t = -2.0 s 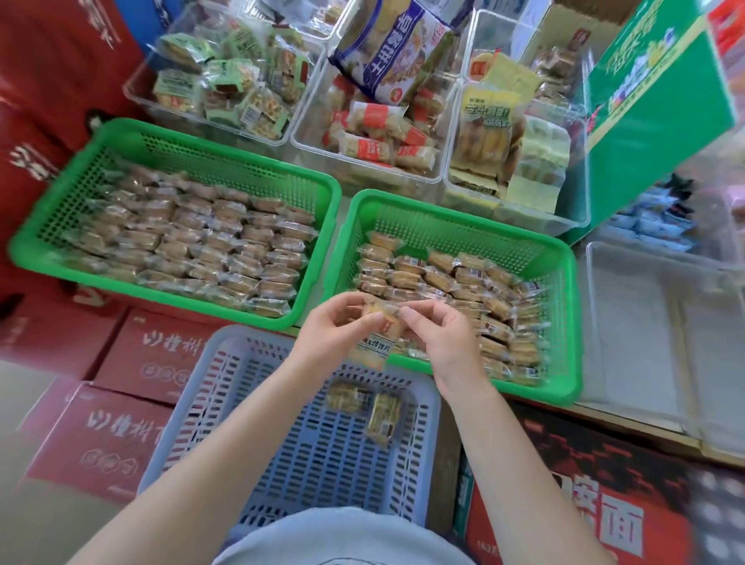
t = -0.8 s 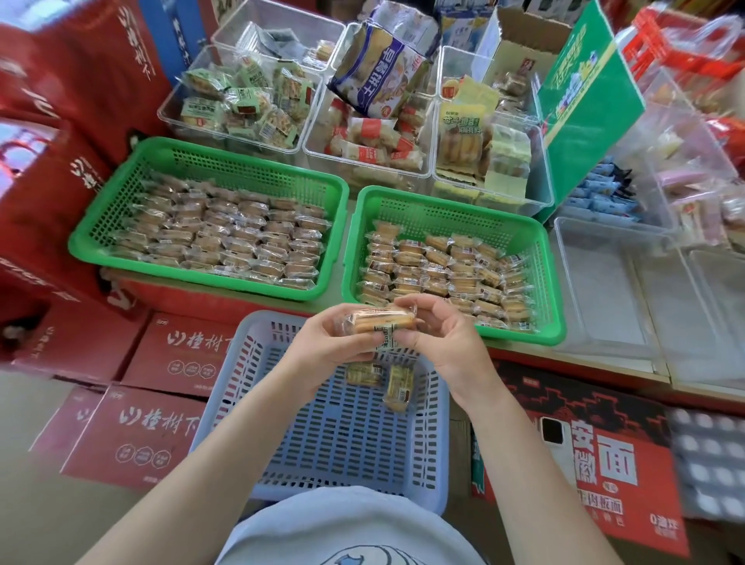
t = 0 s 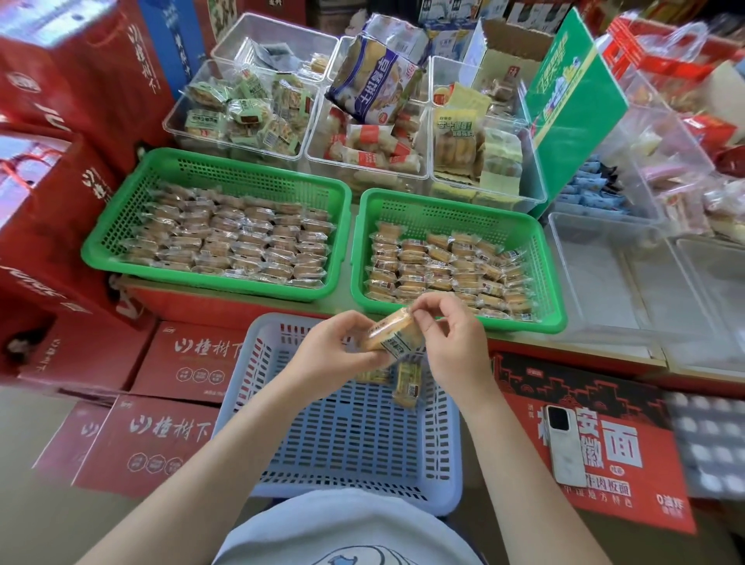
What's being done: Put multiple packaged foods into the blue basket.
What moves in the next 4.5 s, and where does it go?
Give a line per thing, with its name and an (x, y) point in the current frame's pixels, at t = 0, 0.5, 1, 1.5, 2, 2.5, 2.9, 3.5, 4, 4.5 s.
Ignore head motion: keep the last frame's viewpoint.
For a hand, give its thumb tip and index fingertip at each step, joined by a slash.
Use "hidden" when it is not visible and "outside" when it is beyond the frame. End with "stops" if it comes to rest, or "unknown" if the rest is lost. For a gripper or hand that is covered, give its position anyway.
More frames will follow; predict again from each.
clear-wrapped biscuit packet: (393, 334) (381, 349) (391, 366) (413, 335) (418, 301) (428, 231) (415, 228) (416, 235) stops
clear-wrapped biscuit packet: (380, 296) (380, 296) (380, 296) (380, 296) (380, 296) (380, 296) (380, 296) (380, 296) (380, 296) (388, 275)
left hand: (390, 355)/(384, 332) (382, 327)/(383, 316) (395, 340)/(379, 321) (400, 350)/(405, 322) (407, 285)/(408, 290) (397, 269)/(382, 242) (390, 271)/(374, 245) (386, 267)/(372, 241) (378, 324)/(358, 290) (385, 307)/(363, 266)
right hand: (417, 312)/(408, 313) (405, 320)/(406, 320) (424, 324)/(422, 318) (441, 314)/(439, 309) (427, 275)/(420, 287) (439, 237)/(443, 224) (422, 231)/(417, 220) (402, 238)/(397, 238) (403, 297)/(401, 301) (403, 278)/(402, 283)

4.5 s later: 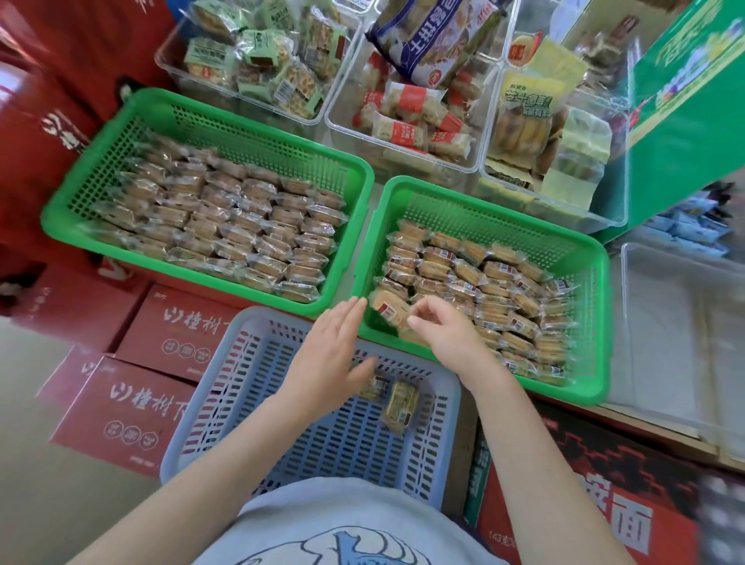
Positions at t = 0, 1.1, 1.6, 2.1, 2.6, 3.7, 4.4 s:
clear-wrapped biscuit packet: (393, 310) (399, 392) (414, 379) (385, 392) (379, 401) (379, 319) (382, 321)
left hand: (381, 350)/(364, 292) (391, 367)/(399, 362) (380, 383)/(378, 379) (377, 358)/(370, 366) (381, 355)/(381, 360) (351, 357)/(355, 312) (350, 351)/(357, 306)
right hand: (411, 318)/(407, 324) (431, 354)/(430, 364) (443, 361)/(441, 361) (403, 377)/(406, 373) (396, 360)/(400, 359) (389, 318)/(388, 312) (402, 302)/(396, 295)

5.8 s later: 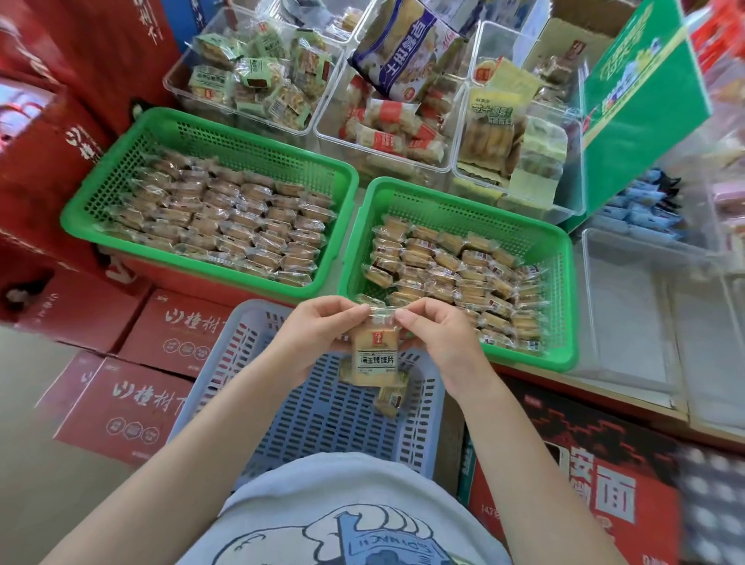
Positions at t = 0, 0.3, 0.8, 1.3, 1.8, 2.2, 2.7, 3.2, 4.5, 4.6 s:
clear-wrapped biscuit packet: (375, 350) (379, 331) (383, 354) (363, 343) (397, 266) (368, 274) (376, 288) stops
clear-wrapped biscuit packet: (378, 276) (378, 276) (378, 276) (378, 276) (378, 276) (378, 276) (378, 276) (379, 278) (364, 369) (366, 381)
left hand: (373, 316)/(371, 321) (368, 337)/(360, 301) (396, 362)/(392, 337) (371, 311)/(367, 315) (351, 303)/(346, 271) (358, 314)/(351, 288) (358, 312)/(350, 282) (380, 312)/(373, 278) (382, 340)/(380, 331) (374, 337)/(375, 346)
right hand: (397, 312)/(395, 321) (400, 312)/(397, 315) (395, 319)/(391, 325) (374, 321)/(383, 311) (413, 271)/(416, 269) (376, 277)/(379, 278) (401, 296)/(394, 296) (387, 266)/(394, 271) (383, 333)/(385, 336) (384, 342)/(385, 344)

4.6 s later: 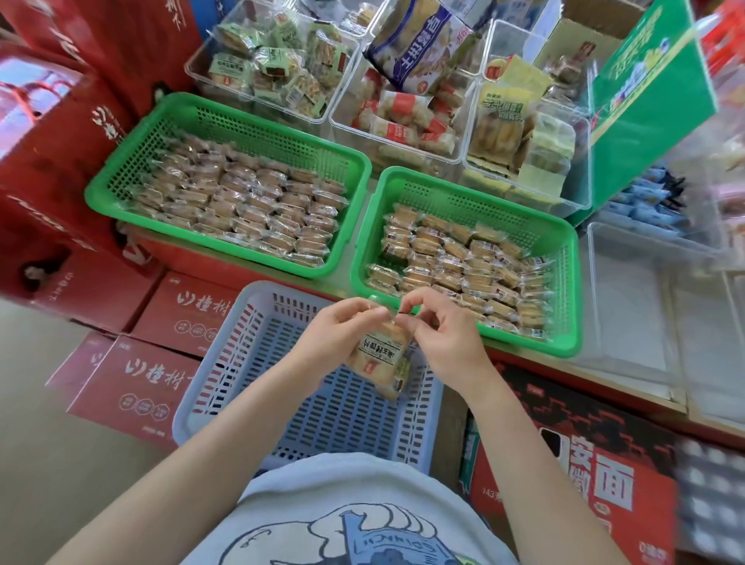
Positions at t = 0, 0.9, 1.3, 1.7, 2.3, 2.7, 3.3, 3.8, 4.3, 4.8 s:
clear-wrapped biscuit packet: (378, 353) (371, 341) (368, 363) (369, 335) (400, 242) (389, 261) stops
clear-wrapped biscuit packet: (396, 248) (396, 248) (396, 248) (396, 248) (396, 248) (396, 248) (393, 246) (390, 266) (382, 341) (377, 368)
left hand: (388, 310)/(389, 319) (356, 344)/(359, 331) (372, 342)/(375, 329) (367, 298)/(367, 305) (364, 262)/(367, 249) (394, 276)/(385, 243) (395, 279)/(386, 250) (401, 278)/(394, 249) (386, 311)/(386, 318) (380, 313)/(384, 334)
right hand: (397, 316)/(398, 317) (397, 327)/(390, 326) (390, 324)/(384, 329) (387, 303)/(392, 303) (416, 248)/(418, 250) (400, 256)/(402, 256) (412, 242)/(408, 245) (410, 266)/(410, 269) (410, 309)/(406, 312) (393, 332)/(401, 345)

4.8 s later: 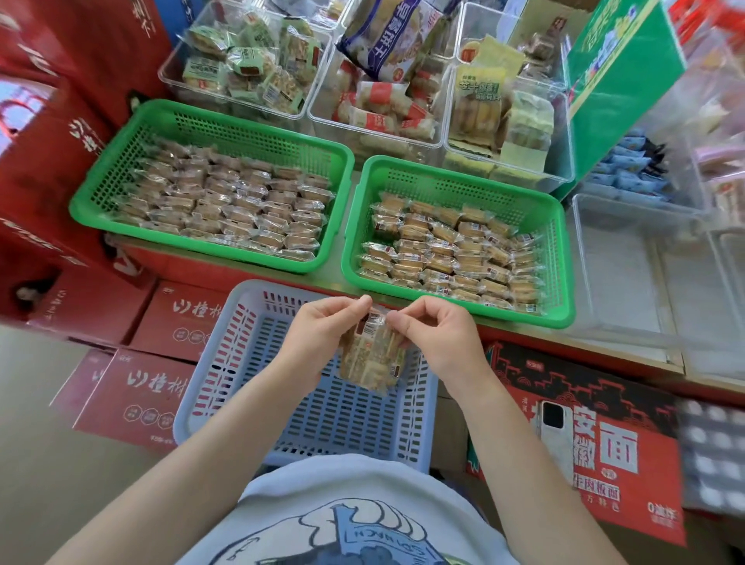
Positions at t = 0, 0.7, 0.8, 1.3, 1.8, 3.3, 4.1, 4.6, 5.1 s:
clear-wrapped biscuit packet: (374, 351) (390, 318) (395, 311) (396, 275) (385, 282) (382, 238) stops
clear-wrapped biscuit packet: (387, 222) (387, 222) (387, 222) (387, 222) (387, 222) (385, 226) (395, 240) (385, 306) (399, 319)
left hand: (371, 296)/(378, 316) (373, 334)/(385, 304) (371, 315)/(382, 302) (370, 267)/(369, 271) (381, 251)/(381, 247) (381, 252)/(361, 220) (394, 221)/(384, 205) (377, 274)/(384, 284) (394, 314)/(381, 296)
right hand: (386, 314)/(395, 325) (425, 301)/(418, 294) (422, 280)/(409, 290) (404, 256)/(406, 268) (387, 254)/(392, 252) (407, 223)/(399, 219) (416, 221)/(410, 220) (401, 279)/(403, 289) (420, 297)/(413, 303)

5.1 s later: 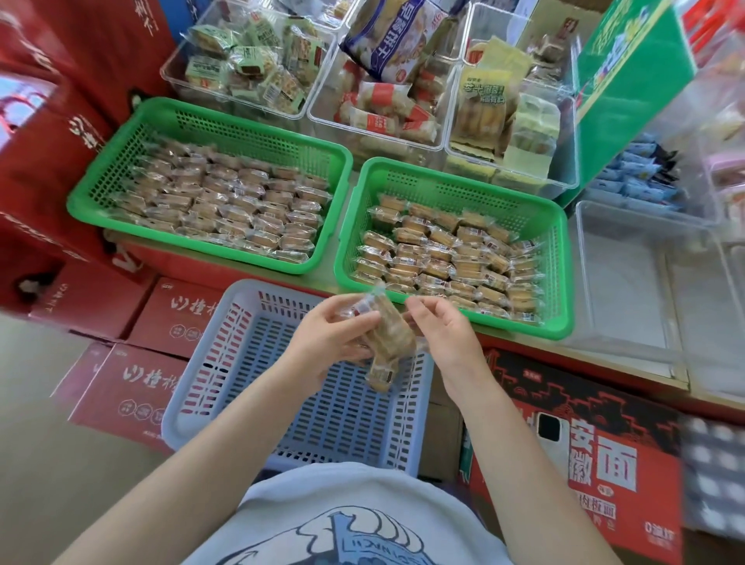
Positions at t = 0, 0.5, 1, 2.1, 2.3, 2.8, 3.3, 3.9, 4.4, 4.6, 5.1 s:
clear-wrapped biscuit packet: (385, 325) (358, 317) (377, 348) (388, 224) (387, 208) (378, 222) stops
clear-wrapped biscuit packet: (385, 215) (385, 215) (385, 215) (385, 215) (385, 215) (385, 215) (382, 211) (379, 223) (374, 319) (379, 337) (345, 334)
left hand: (379, 320)/(368, 301) (357, 331)/(352, 300) (373, 323)/(376, 310) (361, 231)/(352, 214) (370, 246)/(356, 216) (374, 245)/(364, 214) (381, 243)/(365, 210) (397, 229)/(378, 200) (379, 291)/(375, 299) (362, 306)/(362, 316) (342, 334)/(342, 314)
right hand: (407, 304)/(400, 310) (389, 310)/(388, 311) (396, 308)/(392, 314) (410, 222)/(416, 226) (405, 214)/(410, 217) (385, 219)/(382, 218) (392, 207)/(393, 213) (400, 221)/(395, 232) (383, 282)/(388, 295) (386, 292)/(388, 303) (367, 319)/(363, 317)

